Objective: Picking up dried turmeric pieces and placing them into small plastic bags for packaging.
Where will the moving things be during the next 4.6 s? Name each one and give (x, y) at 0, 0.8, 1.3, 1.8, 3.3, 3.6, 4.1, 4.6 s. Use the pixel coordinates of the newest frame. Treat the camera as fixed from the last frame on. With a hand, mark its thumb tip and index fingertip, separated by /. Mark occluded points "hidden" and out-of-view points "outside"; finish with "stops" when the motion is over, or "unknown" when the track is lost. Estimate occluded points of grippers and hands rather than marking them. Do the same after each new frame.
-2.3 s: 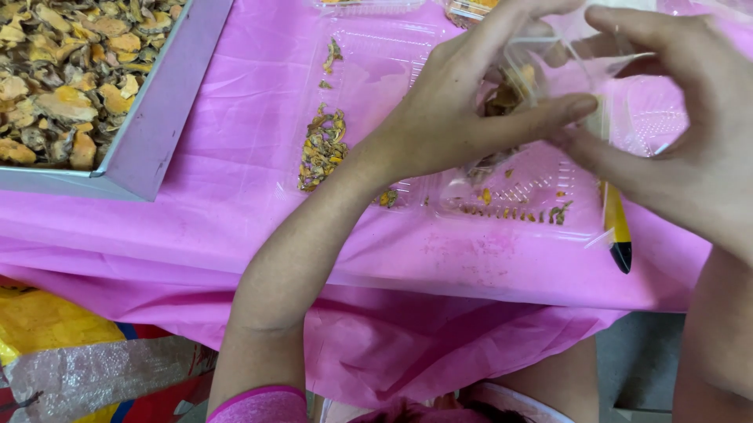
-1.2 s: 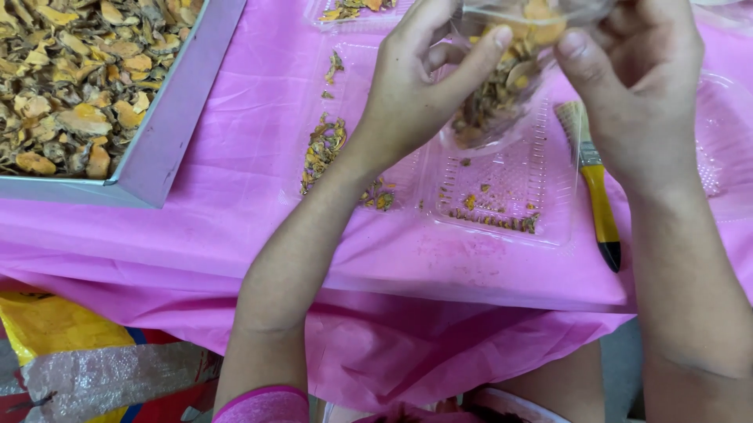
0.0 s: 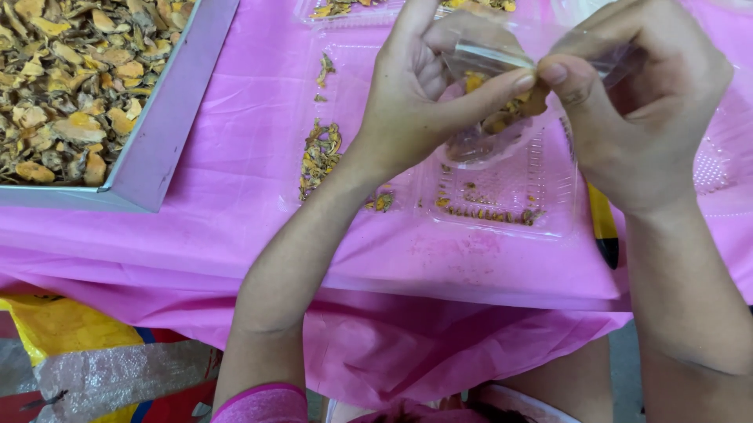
small clear zip bag of dried turmeric: (508, 96) (494, 104) (495, 123) (506, 117) (503, 122) (505, 124) (509, 135) (525, 120)
left hand: (525, 86)/(479, 28) (529, 80)/(522, 74) (514, 91)/(512, 90) (510, 64)/(520, 47) (507, 72)/(509, 60) (507, 83)/(501, 80) (526, 92)/(505, 102) (514, 70)/(518, 49)
right hand: (550, 48)/(564, 64) (540, 66)/(557, 74) (540, 85)/(555, 94) (554, 57)/(566, 68) (545, 73)/(553, 74) (544, 88)/(574, 108) (533, 84)/(550, 97) (566, 57)/(588, 62)

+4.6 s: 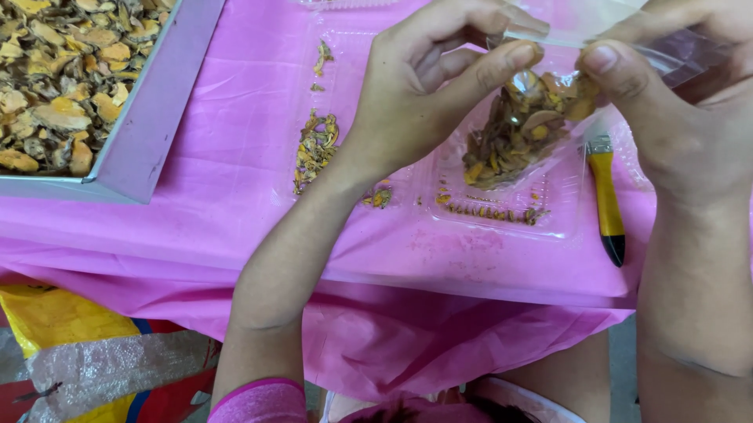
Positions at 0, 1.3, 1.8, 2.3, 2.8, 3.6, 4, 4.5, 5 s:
small clear zip bag of dried turmeric: (535, 112) (521, 132) (521, 129) (521, 127) (520, 145) (524, 127) (557, 107) (537, 109) (525, 124)
left hand: (527, 58)/(532, 34) (546, 97)/(559, 57) (545, 93)/(546, 85) (539, 86)/(542, 81) (547, 93)/(562, 74) (525, 47)/(554, 9) (533, 60)/(527, 75) (525, 47)/(523, 40) (528, 52)/(534, 42)
right hand: (582, 43)/(605, 50) (560, 85)/(561, 110) (556, 85)/(555, 101) (571, 104)/(566, 120) (585, 87)/(578, 97) (642, 64)/(625, 55) (688, 23)/(655, 44) (660, 41)/(640, 31) (602, 66)/(594, 62)

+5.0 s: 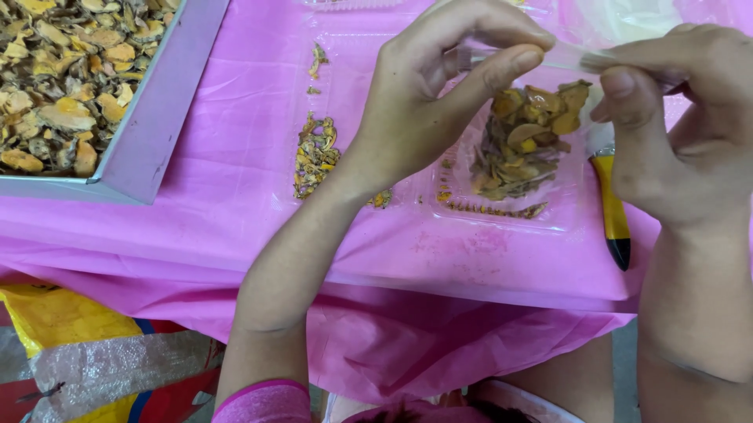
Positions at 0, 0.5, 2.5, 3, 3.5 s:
left hand: (537, 55)/(543, 45) (526, 59)/(515, 69) (465, 273)/(549, 127) (464, 245)/(520, 147) (493, 242)/(534, 152)
right hand: (610, 69)/(601, 64) (640, 64)/(624, 52) unknown

